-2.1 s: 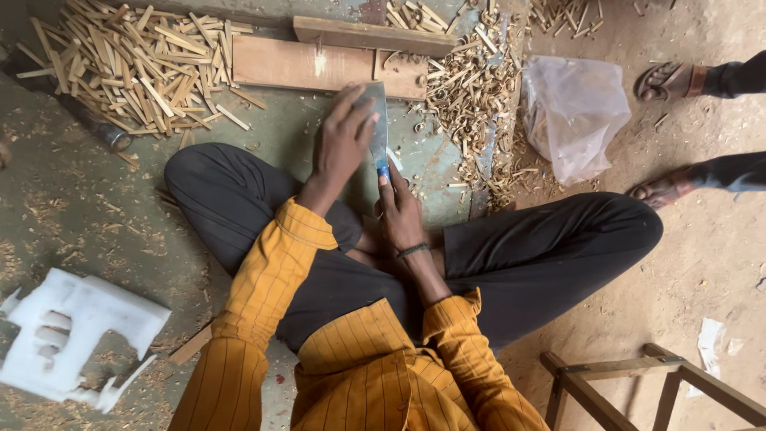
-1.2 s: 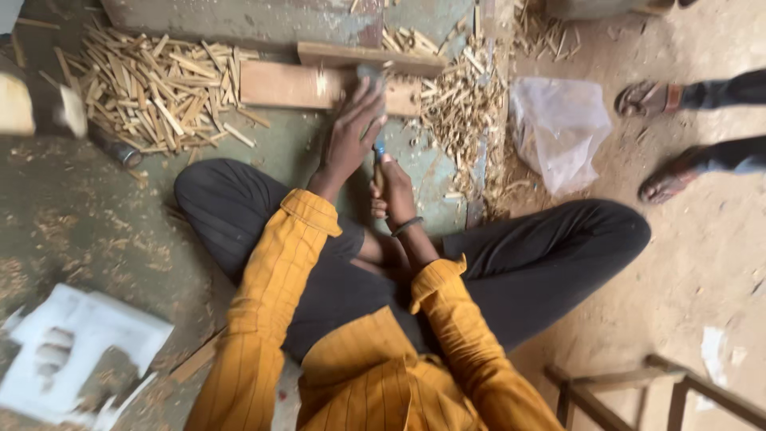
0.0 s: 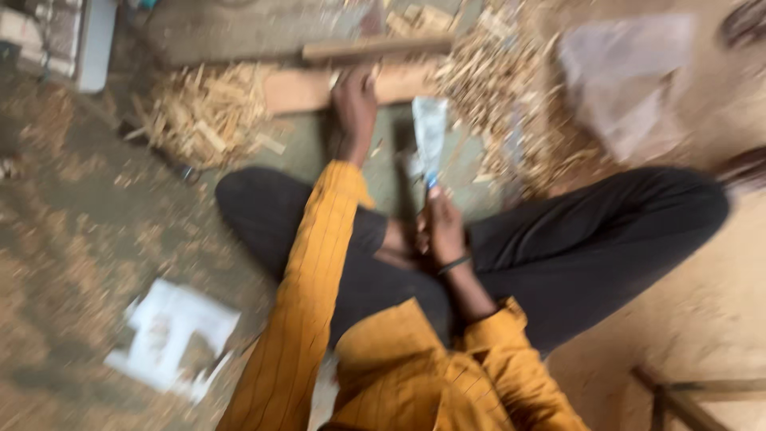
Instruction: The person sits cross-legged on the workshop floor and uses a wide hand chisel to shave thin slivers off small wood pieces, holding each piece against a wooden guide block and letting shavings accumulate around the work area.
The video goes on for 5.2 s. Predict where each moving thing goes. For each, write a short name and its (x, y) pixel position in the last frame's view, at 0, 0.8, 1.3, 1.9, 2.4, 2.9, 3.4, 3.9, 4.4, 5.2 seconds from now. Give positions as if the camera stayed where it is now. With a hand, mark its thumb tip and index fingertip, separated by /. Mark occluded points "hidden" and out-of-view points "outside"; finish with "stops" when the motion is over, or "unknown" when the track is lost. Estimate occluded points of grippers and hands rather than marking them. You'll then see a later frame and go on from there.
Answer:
wide chisel with blue collar: (430, 162) (431, 155) (449, 151) (400, 146) (398, 138) (424, 145) (459, 155) (451, 153) (416, 150) (406, 137)
small thin wood strip: hidden (367, 76) (383, 68) (384, 70) (384, 70) (384, 70) (384, 65) (381, 62) (385, 70) (385, 70)
left hand: (372, 76)/(370, 66) (373, 72)/(366, 56) (391, 74)/(387, 64) (385, 114)/(379, 92) (407, 118)/(395, 94) (375, 94)/(372, 76) (390, 66)/(380, 60) (387, 60)/(377, 57) (373, 96)/(366, 83) (414, 106)/(409, 86)
right hand: (437, 191)/(427, 213) (437, 184)/(426, 186) (450, 181)/(437, 184) (404, 178)/(415, 146) (398, 164)/(408, 137) (429, 173)/(420, 160) (459, 190)/(461, 167) (452, 186)/(447, 167) (419, 182)/(431, 151) (406, 158)/(415, 131)

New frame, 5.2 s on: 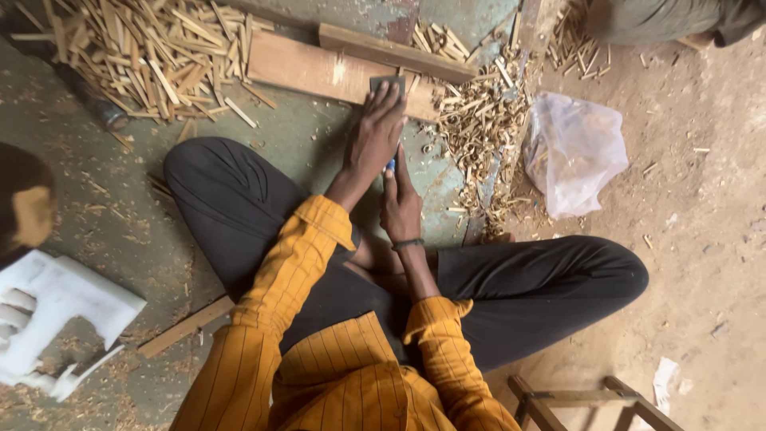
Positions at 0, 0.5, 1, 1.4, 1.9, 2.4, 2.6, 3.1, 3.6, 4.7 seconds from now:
wide chisel with blue collar: (390, 148) (403, 141) (588, 222) (590, 222) (571, 217) (555, 217) (552, 219) (533, 215) (443, 193) (396, 142)
small thin wood strip: hidden hidden hidden hidden hidden (448, 81) (380, 89) (389, 74) (390, 81) (390, 81)
left hand: (404, 120)/(404, 98) (381, 96)/(387, 73) (383, 70)/(385, 34) (234, 22)/outside (460, 62)/(479, 47) (427, 72)/(427, 62) (371, 76)/(368, 72) (388, 74)/(382, 76) (376, 95)/(375, 77) (372, 94)/(378, 62)
right hand: (389, 172)/(402, 146) (402, 165)/(385, 163) (551, 230)/(538, 205) (554, 229)/(534, 204) (535, 233)/(511, 211) (526, 230)/(508, 210) (530, 219)/(509, 204) (529, 208)/(509, 197) (435, 210)/(445, 189) (390, 160)/(396, 148)

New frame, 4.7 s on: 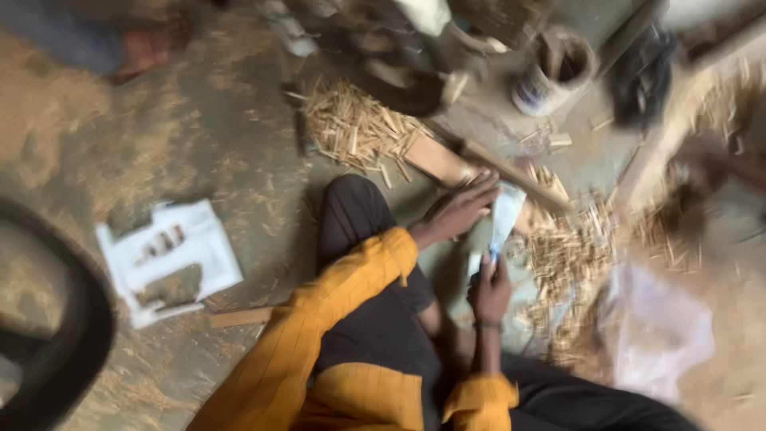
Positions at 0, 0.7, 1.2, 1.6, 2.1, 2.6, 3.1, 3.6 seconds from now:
wide chisel with blue collar: (497, 239) (480, 259) stops
black smartphone: hidden hidden hidden hidden hidden hidden (476, 298) (255, 77)
left hand: (482, 208)/(495, 188) (271, 26)/(264, 38) (310, 76)/(276, 34) (395, 177)/(391, 170) (394, 172)/(387, 165) (388, 178)/(388, 167) (451, 307)/(453, 289) (272, 66)/(285, 67)
right hand: (479, 260)/(487, 254) (485, 280)/(501, 272) (485, 275)/(504, 270) (707, 207)/(703, 194) outside unknown

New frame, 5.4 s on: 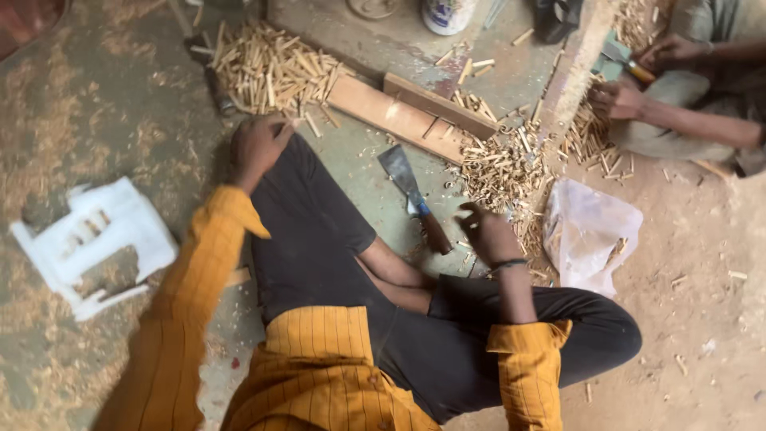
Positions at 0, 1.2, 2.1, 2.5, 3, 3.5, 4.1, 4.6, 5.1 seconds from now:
wide chisel with blue collar: (415, 198) (601, 334) (579, 332) (579, 339) (600, 338) (598, 332) (599, 332) (425, 207) (398, 190)
left hand: (280, 117)/(270, 112) (375, 156)/(372, 151) (422, 122)/(420, 113) (416, 145)/(417, 126) (407, 151)/(416, 135) (418, 130)/(415, 120) (424, 136)/(424, 129) (398, 174)/(404, 153) (409, 193)/(411, 170)
right hand: (458, 219)/(462, 207) (558, 353)/(551, 345) (528, 352)/(538, 342) (533, 362)/(541, 351) (553, 363)/(553, 360) (560, 360)/(562, 354) (563, 362)/(566, 355) (418, 242)/(431, 233) (394, 217)/(403, 204)

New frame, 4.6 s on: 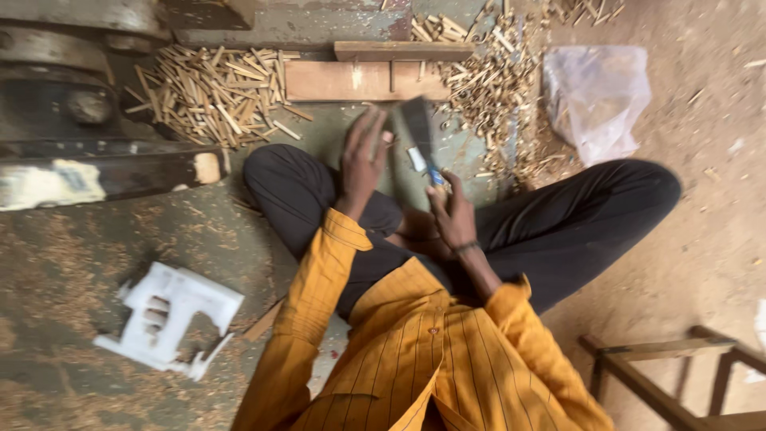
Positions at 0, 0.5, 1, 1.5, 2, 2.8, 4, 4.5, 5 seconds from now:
wide chisel with blue collar: (430, 162) (396, 155) (395, 147) (393, 131) (398, 150) (397, 145) (387, 117) (427, 143) (450, 140)
left hand: (386, 134)/(382, 111) (405, 146)/(396, 122) (403, 134)/(399, 113) (400, 119)/(402, 99) (402, 135)/(403, 116) (405, 126)/(405, 107) (393, 98)/(397, 83) (372, 78)/(370, 71) (394, 67)/(390, 66)
right hand: (435, 191)/(441, 175) (401, 176)/(403, 157) (400, 170)/(404, 153) (396, 154)/(391, 138) (402, 171)/(404, 158) (402, 163)/(402, 151) (394, 139)/(392, 135) (434, 167)/(424, 161) (454, 167)/(445, 156)

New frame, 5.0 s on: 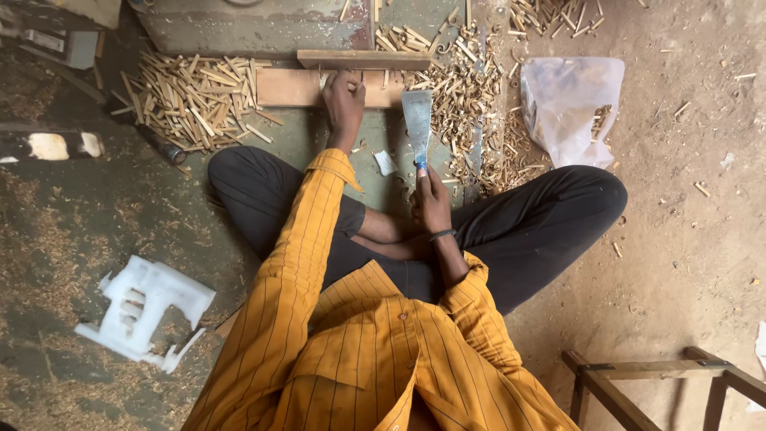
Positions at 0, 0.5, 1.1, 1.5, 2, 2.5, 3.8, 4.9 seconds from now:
wide chisel with blue collar: (419, 146) (413, 149) (370, 146) (368, 128) (365, 146) (361, 123) (553, 209) (563, 204)
left hand: (362, 75)/(356, 74) (363, 72)/(357, 75) (376, 135)/(368, 108) (377, 110)/(371, 82) (368, 124)/(363, 103) (367, 102)/(367, 78) (388, 49)/(388, 30) (349, 94)/(342, 83)
right hand: (422, 173)/(416, 163) (414, 175)/(411, 163) (375, 164)/(378, 157) (366, 143)/(371, 136) (368, 165)/(370, 159) (364, 139)/(358, 142) (530, 236)/(535, 207) (539, 234)/(538, 204)

